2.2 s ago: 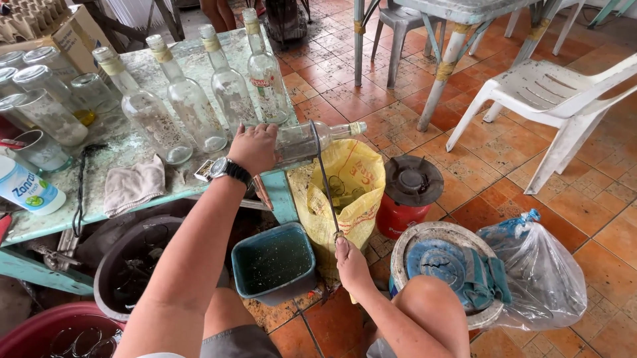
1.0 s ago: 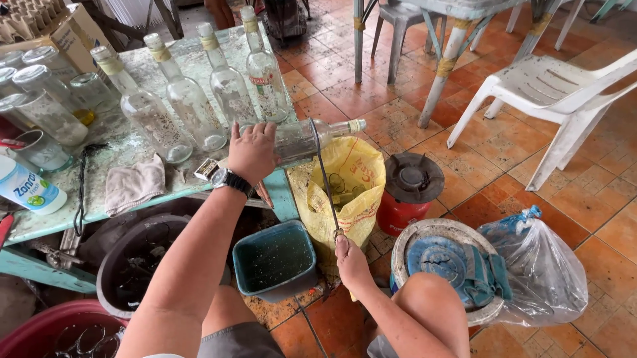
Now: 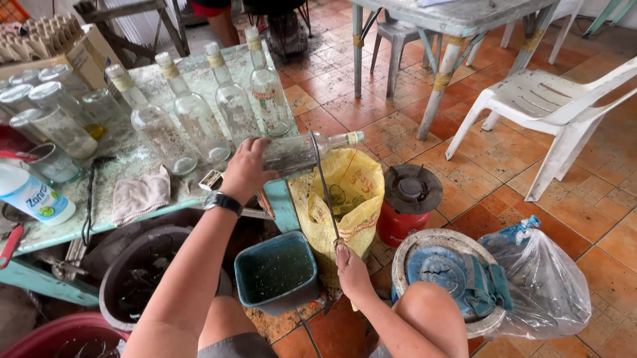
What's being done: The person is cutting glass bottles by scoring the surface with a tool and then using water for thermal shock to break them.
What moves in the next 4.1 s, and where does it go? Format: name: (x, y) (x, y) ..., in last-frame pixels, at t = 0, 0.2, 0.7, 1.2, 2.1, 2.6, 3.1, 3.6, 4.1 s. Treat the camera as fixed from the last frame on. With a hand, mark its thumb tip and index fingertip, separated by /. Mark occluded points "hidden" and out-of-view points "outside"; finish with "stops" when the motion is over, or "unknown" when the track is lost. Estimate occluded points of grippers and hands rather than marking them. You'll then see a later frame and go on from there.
clear glass bottle (body): (289, 155) (289, 151) (272, 132) (253, 154) (222, 259) (215, 264) (207, 270) stops
metal ring rod with wooden handle: (332, 217) (344, 214) (354, 220) (356, 214) (465, 237) (427, 235) stops
left hand: (275, 173)/(268, 137) (276, 172)/(265, 139) (274, 154)/(249, 132) (252, 176)/(220, 148) (216, 279)/(196, 261) (209, 285)/(187, 266) (203, 289)/(180, 271) stops
right hand: (340, 243)/(341, 265) (348, 239)/(344, 262) (360, 236)/(350, 257) (361, 234)/(349, 253) (467, 275)/(467, 284) (433, 270)/(438, 277) (429, 258)/(435, 263) stops

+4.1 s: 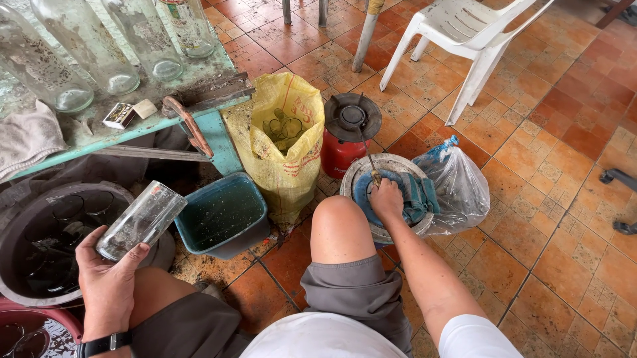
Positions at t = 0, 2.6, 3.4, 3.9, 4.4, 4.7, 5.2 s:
clear glass bottle (body): (141, 222) outside outside stops
left hand: (141, 243)/(104, 229) outside outside outside outside outside outside

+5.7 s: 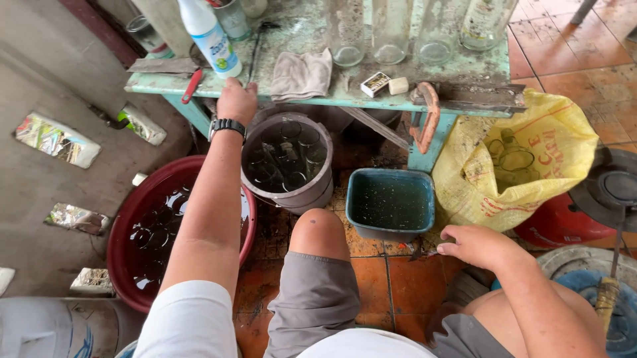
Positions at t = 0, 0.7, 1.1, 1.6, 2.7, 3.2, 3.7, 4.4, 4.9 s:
black twisted wire hook: (256, 55) (256, 55) (256, 55) (256, 55) (132, 218) outside outside outside hidden
left hand: (250, 81)/(239, 88) (82, 314)/(83, 308) (87, 295)/(87, 285) (210, 105)/(210, 102) (103, 277)/(108, 275) outside outside outside outside

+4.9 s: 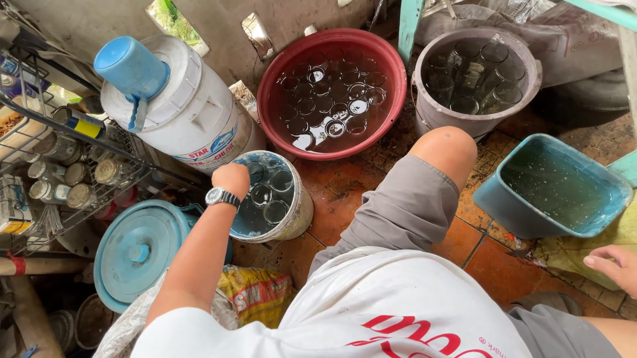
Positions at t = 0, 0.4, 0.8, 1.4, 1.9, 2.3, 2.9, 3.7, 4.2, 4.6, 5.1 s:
black twisted wire hook: hidden hidden hidden (246, 168) (233, 180) (233, 180) hidden hidden hidden hidden (241, 176)
left hand: (236, 181)/(239, 188) (250, 164)/(254, 174) (241, 164)/(246, 174) (222, 170)/(227, 172) (207, 184)/(215, 183) (207, 188)/(218, 185) (246, 160)/(249, 168) (253, 165)/(256, 174) (249, 170)/(251, 176) (242, 185)/(245, 191) (225, 188)/(229, 195)

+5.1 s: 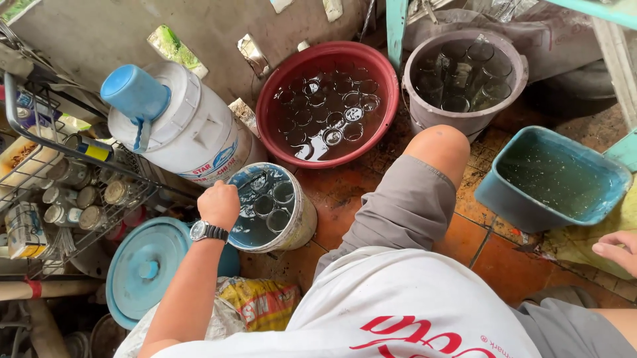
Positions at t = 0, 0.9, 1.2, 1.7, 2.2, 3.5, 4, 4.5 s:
black twisted wire hook: (242, 186) (253, 180) (260, 164) (250, 149) (394, 59) outside stops
left hand: (227, 198)/(231, 205) (233, 200)/(237, 205) (232, 186)/(233, 195) (229, 168)/(226, 181) (344, 93)/(349, 83) outside outside outside
right hand: (591, 245)/(596, 242) (595, 247)/(602, 245) (597, 246)/(603, 245) (595, 244)/(599, 242) (608, 254)/(609, 258) (602, 231)/(616, 241) (610, 235)/(623, 247) (614, 238)/(627, 249)

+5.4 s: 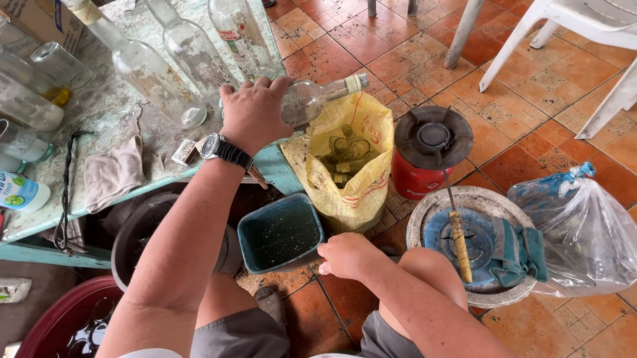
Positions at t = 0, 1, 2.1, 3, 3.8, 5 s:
clear glass bottle with cap: (297, 102) (280, 111) stops
yellow woven sack: (346, 161) (345, 166) (348, 161) (343, 161) (340, 163) (324, 154)
left hand: (292, 127)/(286, 82) (284, 225)/(285, 214) (315, 183)/(319, 197) (325, 198)/(328, 184) (331, 209)/(327, 195) (327, 206)/(327, 205)
right hand: (321, 269)/(328, 257) (341, 191)/(349, 193) (366, 134)/(374, 143) (376, 157)/(388, 167) (346, 141)/(350, 137) (343, 123)/(342, 129)

